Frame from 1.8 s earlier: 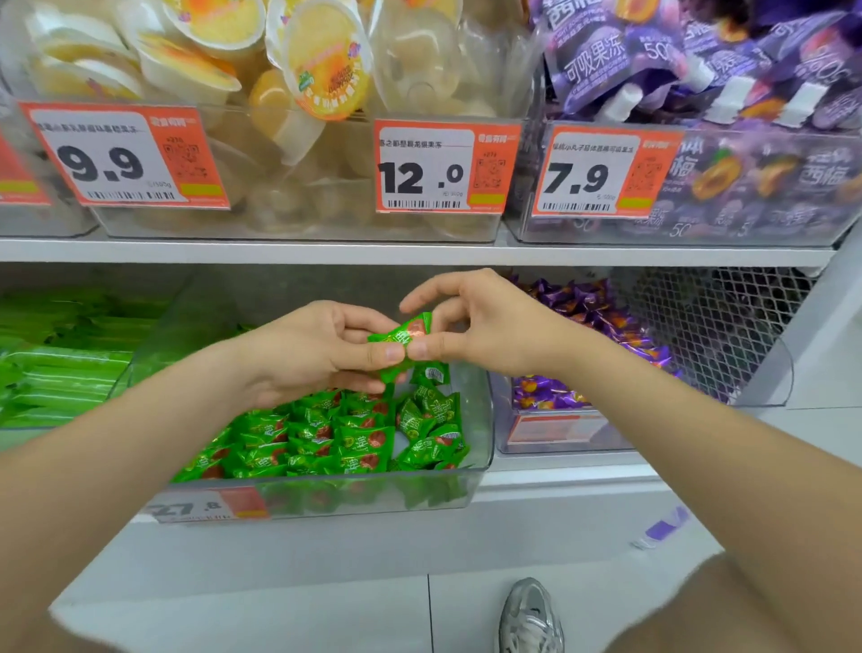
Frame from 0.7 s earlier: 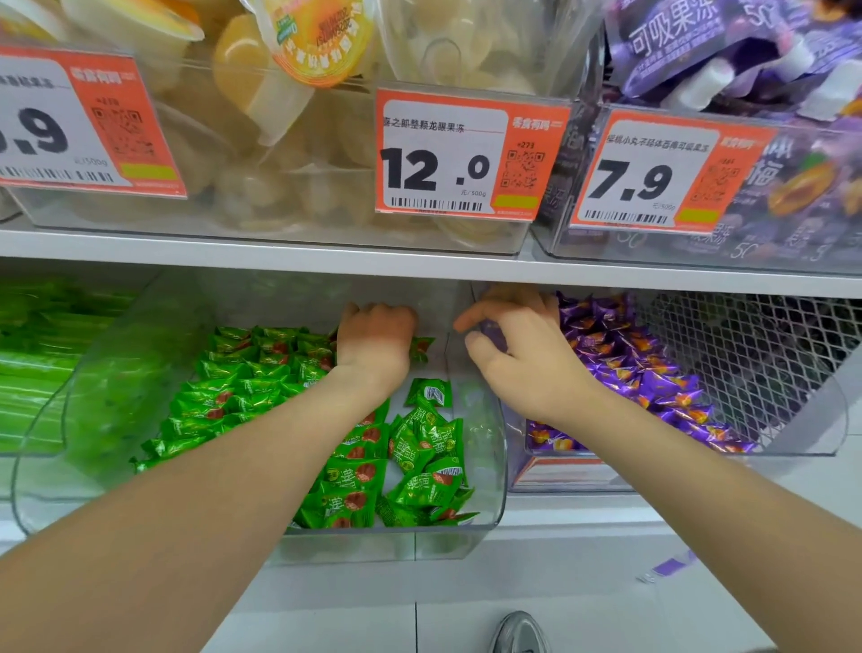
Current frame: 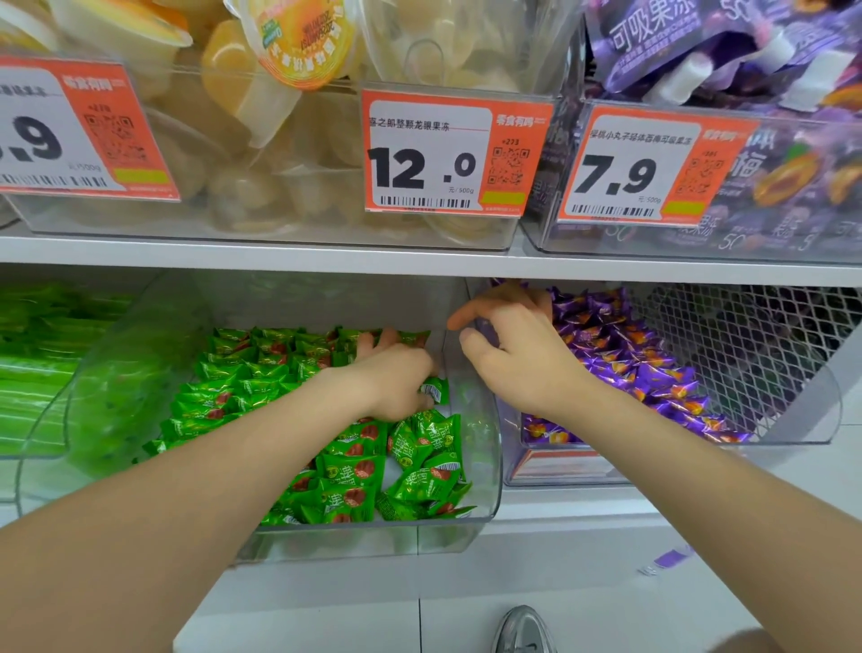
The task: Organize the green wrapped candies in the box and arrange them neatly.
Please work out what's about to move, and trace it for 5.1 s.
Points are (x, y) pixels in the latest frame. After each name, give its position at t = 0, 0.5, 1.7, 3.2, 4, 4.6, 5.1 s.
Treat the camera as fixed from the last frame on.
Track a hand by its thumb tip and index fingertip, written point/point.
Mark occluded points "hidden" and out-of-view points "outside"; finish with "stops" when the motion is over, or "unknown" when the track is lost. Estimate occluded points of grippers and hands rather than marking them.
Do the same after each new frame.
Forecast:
green wrapped candy: (434, 390) (435, 355) (414, 354) hidden (411, 353) stops
green wrapped candy: (426, 420) (426, 420) (426, 420) (423, 346) (414, 368) (412, 367) (406, 363)
left hand: (433, 400)/(435, 377) (431, 352)/(432, 367) (402, 352)/(400, 341) (421, 355)/(421, 338) (406, 372)/(399, 356) (405, 372)/(396, 361) (400, 371)/(389, 356)
right hand: (469, 331)/(449, 331) (429, 372)/(413, 342) (462, 329)/(449, 309) (428, 347)/(419, 319) (455, 323)/(436, 303) stops

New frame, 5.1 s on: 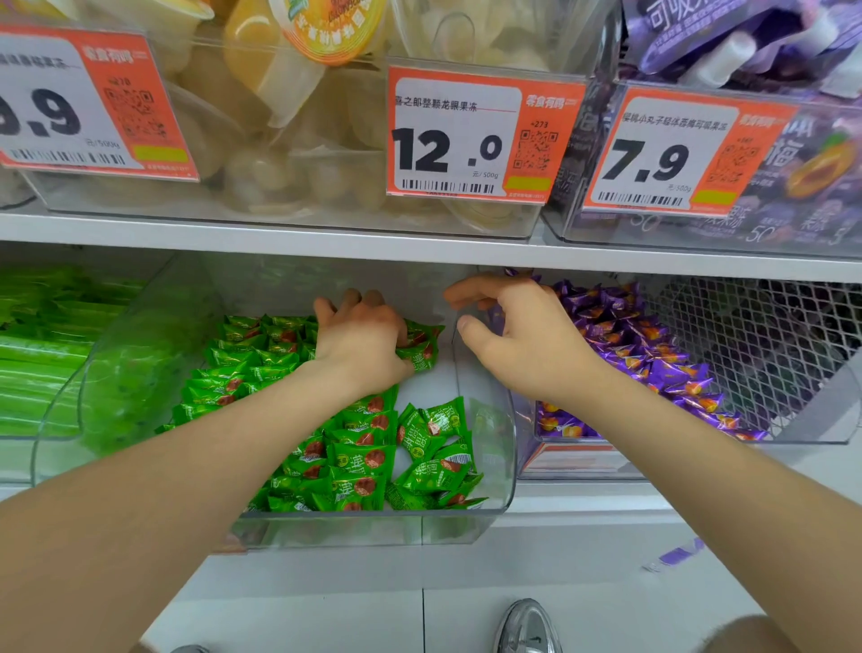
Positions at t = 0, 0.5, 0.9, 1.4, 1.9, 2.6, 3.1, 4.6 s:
green wrapped candy: (415, 431) (419, 424) (410, 407) (430, 362) (431, 363) (422, 366) hidden hidden
green wrapped candy: (446, 419) (446, 419) (446, 419) (446, 419) (446, 419) (446, 419) (443, 407) (427, 382)
left hand: (411, 361)/(400, 346) (427, 432)/(430, 402) (430, 426)/(420, 399) (423, 366)/(413, 353) (436, 363)/(428, 348) (421, 369)/(416, 346) (444, 417)/(431, 389) (421, 387)/(419, 366)
right hand: (466, 317)/(447, 295) (463, 326)/(438, 324) (456, 351)/(434, 351) (425, 353)/(437, 348) (480, 308)/(462, 297) (454, 381)/(436, 338) (459, 384)/(442, 373) (466, 334)/(450, 325)

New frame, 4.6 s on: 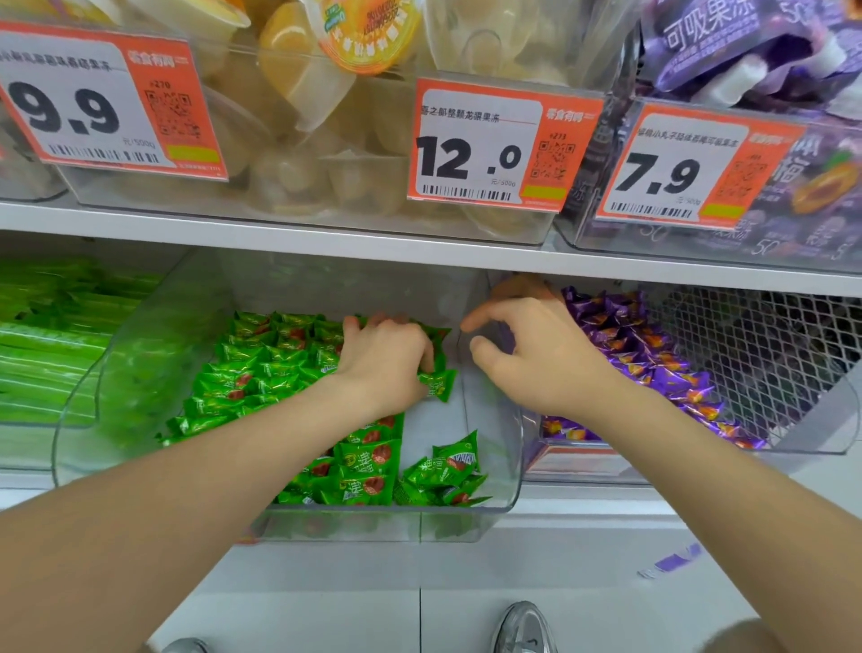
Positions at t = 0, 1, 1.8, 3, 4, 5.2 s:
green wrapped candy: (444, 463) (458, 447) (420, 358) (435, 399) (435, 415) hidden
green wrapped candy: hidden hidden (456, 459) (456, 459) (460, 371) (433, 427)
left hand: (428, 388)/(426, 367) (443, 444)/(419, 446) (429, 380)/(429, 354) (418, 401)/(421, 381) (459, 355)/(453, 346) (436, 423)/(434, 399)
right hand: (475, 336)/(459, 327) (488, 358)/(470, 354) (402, 359)/(439, 386) (477, 352)/(466, 339) (458, 386)/(434, 344) (472, 340)/(453, 331)

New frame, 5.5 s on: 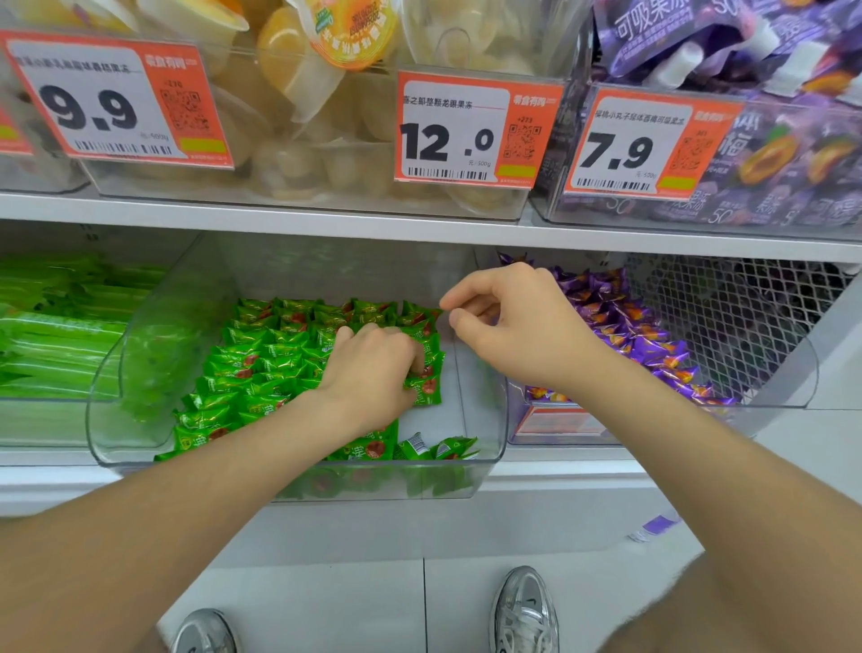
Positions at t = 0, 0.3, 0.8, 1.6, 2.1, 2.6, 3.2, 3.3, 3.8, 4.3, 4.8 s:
green wrapped candy: (454, 447) (454, 447) (448, 404) (429, 379) (429, 403) (424, 404) (416, 405) (416, 405) hidden hidden hidden
green wrapped candy: hidden hidden (449, 448) (449, 448) (449, 448) (448, 449) (423, 359) (424, 350) (429, 400) (437, 418) (432, 419)
left hand: (416, 386)/(421, 364) (437, 395)/(432, 378) (432, 386)/(441, 393) (431, 375)/(422, 368) (417, 389)/(422, 379) (469, 436)/(456, 425) (413, 340)/(415, 341) (411, 327)/(414, 343) (415, 393)/(422, 389) (421, 406)/(427, 405) (411, 407)/(420, 404)
right hand: (459, 314)/(441, 310) (457, 318)/(439, 316) (462, 320)/(439, 320) (436, 357)/(430, 339) (457, 336)/(439, 333) (450, 342)/(436, 339) (415, 390)/(421, 345) (418, 366)/(422, 335) (417, 378)/(416, 366) (438, 350)/(419, 345) (434, 349)/(418, 349)

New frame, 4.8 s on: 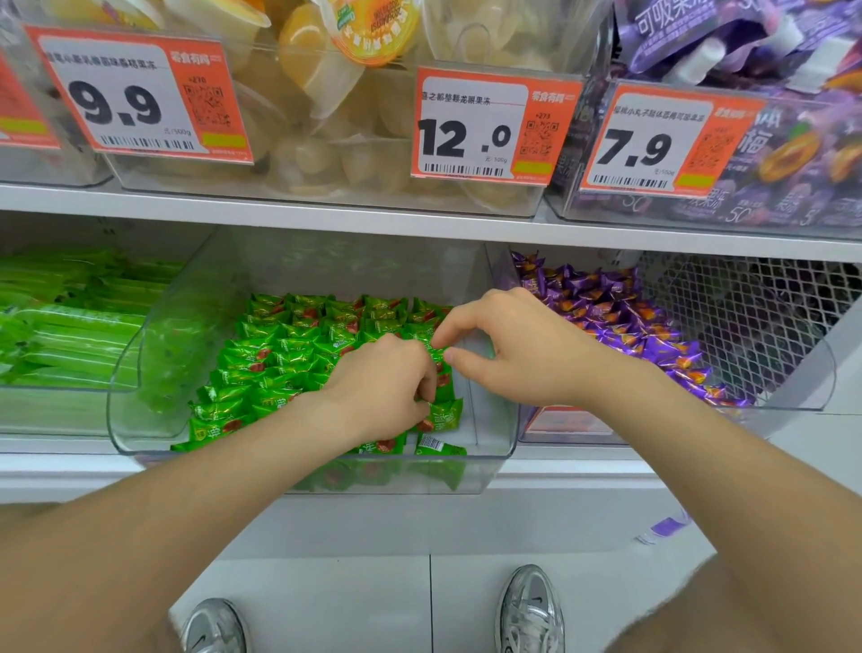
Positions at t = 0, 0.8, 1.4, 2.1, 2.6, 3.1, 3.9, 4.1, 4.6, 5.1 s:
green wrapped candy: (443, 415) (435, 414) (427, 413) (427, 413) (427, 413) (427, 413) (422, 432) (431, 428) stops
green wrapped candy: (439, 454) (455, 453) (443, 379) (445, 433) (438, 440) (427, 462) stops
left hand: (422, 403)/(430, 400) (457, 465)/(455, 432) (444, 363)/(451, 367) (448, 436)/(437, 418) (432, 448)/(418, 379) (378, 378)/(404, 386) (404, 412)/(408, 407) (409, 410)/(411, 409) (435, 395)/(421, 394) (426, 397)/(412, 396)
right hand: (446, 345)/(430, 345) (469, 330)/(450, 332) (447, 371)/(438, 354) (460, 340)/(448, 344) (464, 347)/(450, 351) (446, 432)/(450, 389) (436, 439)/(448, 414) (446, 389)/(442, 380) (469, 368)/(461, 361) (462, 376)/(453, 365)

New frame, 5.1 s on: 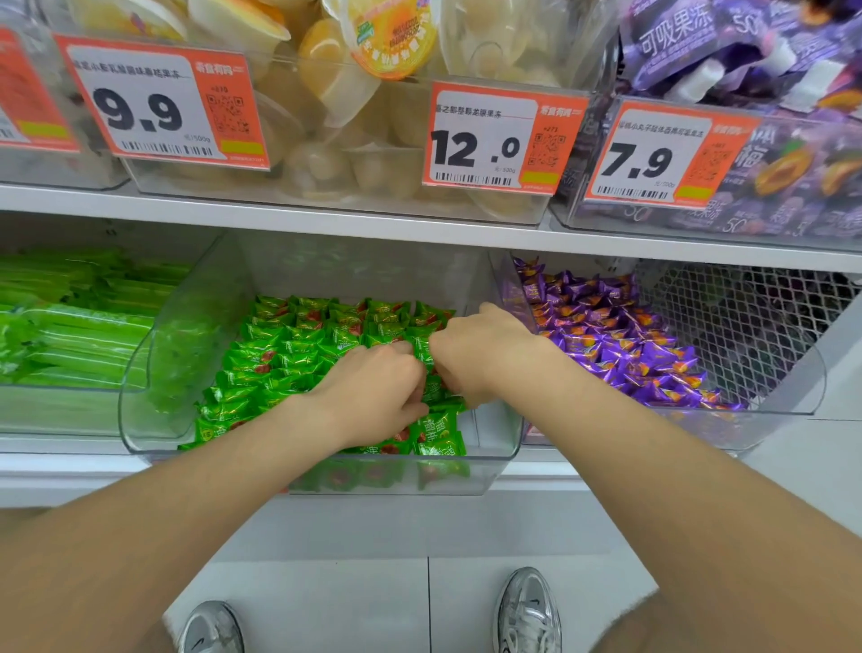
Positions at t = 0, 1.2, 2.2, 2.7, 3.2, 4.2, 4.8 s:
green wrapped candy: (443, 463) (443, 463) (443, 463) (443, 463) (443, 463) (452, 434) (422, 438)
left hand: (429, 399)/(416, 398) (420, 389)/(410, 377) (420, 402)/(411, 384) (411, 395)/(400, 383) (412, 419)/(413, 408) (415, 406)/(416, 405) (405, 429)/(392, 401)
right hand: (465, 379)/(457, 368) (452, 373)/(451, 367) (449, 369)/(442, 351) (449, 373)/(443, 367) (450, 450)/(455, 433) (464, 422)/(460, 401) (449, 425)/(438, 405)

